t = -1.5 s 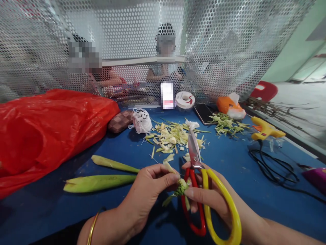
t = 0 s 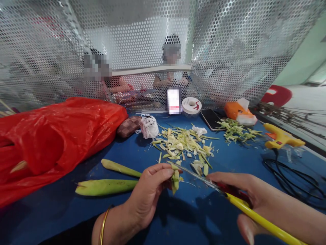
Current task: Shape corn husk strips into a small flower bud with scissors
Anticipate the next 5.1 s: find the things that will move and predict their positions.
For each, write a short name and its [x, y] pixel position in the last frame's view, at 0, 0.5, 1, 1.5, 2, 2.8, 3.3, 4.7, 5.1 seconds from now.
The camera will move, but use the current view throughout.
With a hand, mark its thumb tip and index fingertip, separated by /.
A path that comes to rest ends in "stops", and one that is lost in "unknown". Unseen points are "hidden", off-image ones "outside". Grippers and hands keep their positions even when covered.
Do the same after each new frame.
scissors with red and yellow handles: hidden hidden [222, 197] [218, 195] [216, 196] [207, 161] [206, 158] stops
small green corn husk bud: [175, 178] [176, 177] [176, 178] [175, 178] [174, 177] [177, 166] [188, 164] [198, 174] [197, 170]
left hand: [175, 170]/[179, 174] [175, 172]/[178, 178] [176, 170]/[178, 176] [177, 171]/[178, 177] [175, 171]/[179, 176] [175, 165]/[171, 166] [184, 164]/[177, 162] [200, 178]/[198, 179] [200, 179]/[200, 184]

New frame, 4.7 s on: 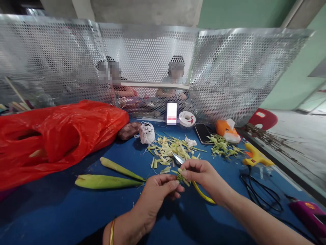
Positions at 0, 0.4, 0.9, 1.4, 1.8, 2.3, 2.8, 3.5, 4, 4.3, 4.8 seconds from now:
small green corn husk bud: [181, 177] [181, 174] [180, 179] [180, 172] [179, 176] [180, 176] [177, 175] [177, 175] [176, 178] [175, 175] [171, 167]
left hand: [182, 180]/[182, 182] [182, 182]/[182, 187] [182, 187]/[180, 199] [182, 179]/[182, 187] [182, 177]/[184, 187] [184, 181]/[184, 190] [174, 172]/[174, 179] [175, 174]/[173, 177] [177, 177]/[174, 178] [182, 181]/[176, 176] [174, 174]/[166, 168]
right hand: [179, 172]/[182, 175] [177, 178]/[180, 178] [176, 176]/[180, 179] [182, 166]/[183, 175] [177, 174]/[180, 178] [174, 173]/[182, 182] [175, 179]/[179, 181] [175, 175]/[180, 182] [173, 175]/[179, 182] [173, 172]/[179, 180] [175, 169]/[176, 176]

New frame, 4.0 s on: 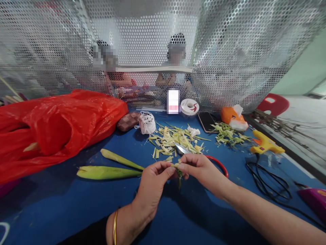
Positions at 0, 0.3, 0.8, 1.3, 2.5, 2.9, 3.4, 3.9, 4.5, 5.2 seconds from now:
small green corn husk bud: [178, 169] [176, 165] [172, 158] [173, 162] [175, 165] [174, 166] [173, 168] [175, 167] [173, 162] [171, 162]
left hand: [178, 167]/[175, 169] [184, 171]/[177, 166] [175, 164]/[167, 158] [180, 168]/[177, 166] [182, 170]/[178, 169] [180, 171]/[177, 169] [183, 174]/[177, 175] [182, 171]/[176, 171] [173, 159]/[176, 171] [175, 163]/[174, 166]
right hand: [175, 165]/[181, 172] [175, 162]/[181, 171] [177, 160]/[178, 166] [178, 166]/[179, 166] [182, 163]/[179, 163] [178, 163]/[179, 171] [176, 165]/[178, 169] [179, 156]/[178, 159] [168, 172]/[172, 184] [174, 174]/[181, 186]

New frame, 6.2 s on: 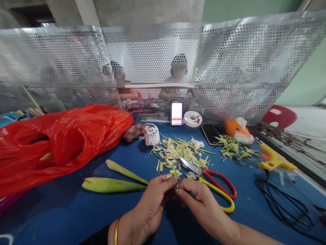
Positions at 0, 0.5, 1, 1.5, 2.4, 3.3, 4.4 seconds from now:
small green corn husk bud: [175, 175] [177, 174] [183, 176] [184, 180] [185, 182] [187, 180] [186, 178]
left hand: [181, 177]/[179, 183] [176, 180]/[175, 178] [182, 180]/[182, 188] [184, 184]/[184, 197] [190, 185]/[186, 194] [186, 185]/[182, 193] [187, 183]/[184, 192]
right hand: [177, 188]/[183, 203] [183, 175]/[182, 176] [180, 178]/[184, 180] [182, 176]/[186, 185] [182, 179]/[186, 184] [183, 175]/[188, 183] [183, 176]/[184, 174]

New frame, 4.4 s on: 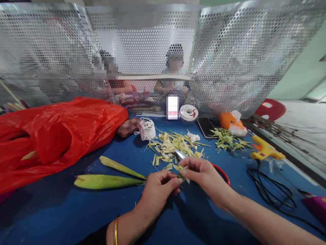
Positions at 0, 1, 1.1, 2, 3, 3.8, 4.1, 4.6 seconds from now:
small green corn husk bud: [181, 172] [184, 170] [184, 167] [180, 172] [171, 163] [172, 166] stops
left hand: [183, 176]/[180, 185] [183, 176]/[179, 182] [182, 175]/[180, 182] [182, 178]/[179, 181] [174, 169]/[173, 173] [178, 174]/[174, 173] [178, 174]/[176, 170] [179, 178]/[176, 175]
right hand: [179, 170]/[180, 168] [181, 169]/[183, 165] [181, 166]/[183, 163] [177, 170]/[179, 166] [183, 160]/[181, 161] [178, 177]/[177, 184] [180, 177]/[180, 182] [176, 173]/[179, 180]

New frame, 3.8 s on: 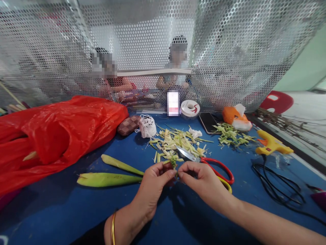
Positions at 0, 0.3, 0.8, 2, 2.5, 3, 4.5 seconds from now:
small green corn husk bud: [173, 163] [173, 162] [174, 163] [169, 160] [168, 159] [168, 157] [168, 161]
left hand: [179, 171]/[176, 170] [180, 171]/[177, 167] [180, 175]/[177, 172] [179, 168]/[174, 167] [178, 169]/[171, 169] [178, 169]/[173, 163] [177, 167]/[171, 173]

